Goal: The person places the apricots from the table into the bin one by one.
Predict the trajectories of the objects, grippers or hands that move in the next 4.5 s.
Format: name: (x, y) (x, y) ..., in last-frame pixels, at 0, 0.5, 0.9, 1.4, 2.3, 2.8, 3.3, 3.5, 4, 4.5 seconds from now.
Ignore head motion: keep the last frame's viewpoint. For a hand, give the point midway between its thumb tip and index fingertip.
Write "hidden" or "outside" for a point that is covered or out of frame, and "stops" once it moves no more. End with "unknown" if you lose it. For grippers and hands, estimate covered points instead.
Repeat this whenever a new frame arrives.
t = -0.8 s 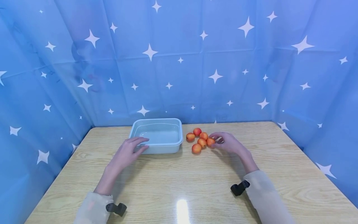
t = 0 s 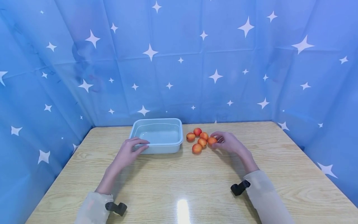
orange apricot: (212, 141) (211, 136) (208, 132) (202, 129) (189, 128) (183, 132) (180, 134) (178, 134) (173, 135) (173, 135)
right hand: (216, 142) (215, 136) (212, 133) (205, 130) (192, 129) (186, 134) (183, 135) (183, 135) (185, 133) (189, 131)

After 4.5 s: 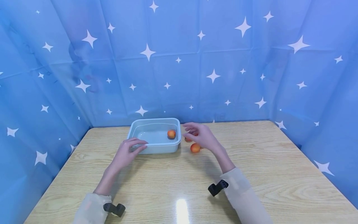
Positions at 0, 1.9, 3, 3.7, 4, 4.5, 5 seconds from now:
orange-red apricot: (202, 136) (202, 136) (203, 135) (206, 136) (206, 134) (205, 130) (200, 125)
right hand: (187, 131) (204, 128) (207, 134) (211, 137) (210, 135) (209, 131) (204, 126)

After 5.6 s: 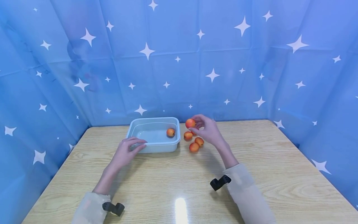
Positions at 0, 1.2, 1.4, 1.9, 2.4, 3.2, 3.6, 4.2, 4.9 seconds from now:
orange-red apricot: (190, 124) (176, 133) (171, 137) hidden hidden hidden hidden hidden hidden
right hand: (194, 125) (180, 134) (180, 134) (180, 133) (184, 131) (192, 129) (196, 130) (201, 132) (201, 137)

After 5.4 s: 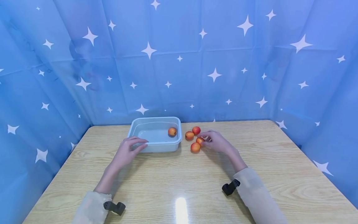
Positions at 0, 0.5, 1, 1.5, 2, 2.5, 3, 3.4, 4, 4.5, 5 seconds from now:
orange apricot: (200, 141) (202, 142) (203, 142) (201, 135) (198, 132) (192, 129) (189, 128) (186, 128) (183, 128) (178, 131) (174, 134)
right hand: (203, 141) (205, 143) (206, 143) (204, 135) (200, 132) (196, 130) (192, 129) (189, 129) (186, 130) (182, 132) (180, 133)

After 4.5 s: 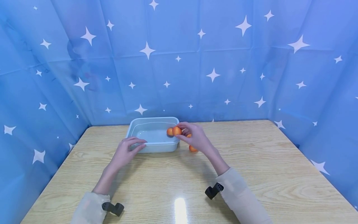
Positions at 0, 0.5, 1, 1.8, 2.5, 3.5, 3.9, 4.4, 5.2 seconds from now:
orange apricot: (177, 131) (173, 135) (140, 133) stops
orange apricot: (194, 148) (194, 148) (194, 148) (194, 148) (194, 148) (194, 147) (194, 147) (194, 143) (191, 135)
right hand: (180, 132) (179, 133) (179, 133) (185, 134) (191, 137) (195, 145) (196, 146) (197, 143) (194, 135)

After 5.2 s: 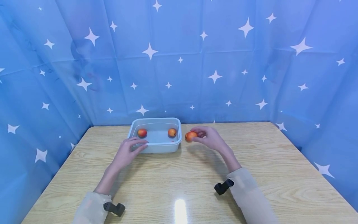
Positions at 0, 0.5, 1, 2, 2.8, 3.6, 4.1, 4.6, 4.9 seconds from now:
orange apricot: (192, 136) (188, 134) (181, 132) hidden hidden hidden hidden hidden hidden
right hand: (195, 136) (191, 133) (184, 132) (181, 128) (190, 127) (191, 134) (191, 138) (193, 135) (192, 130)

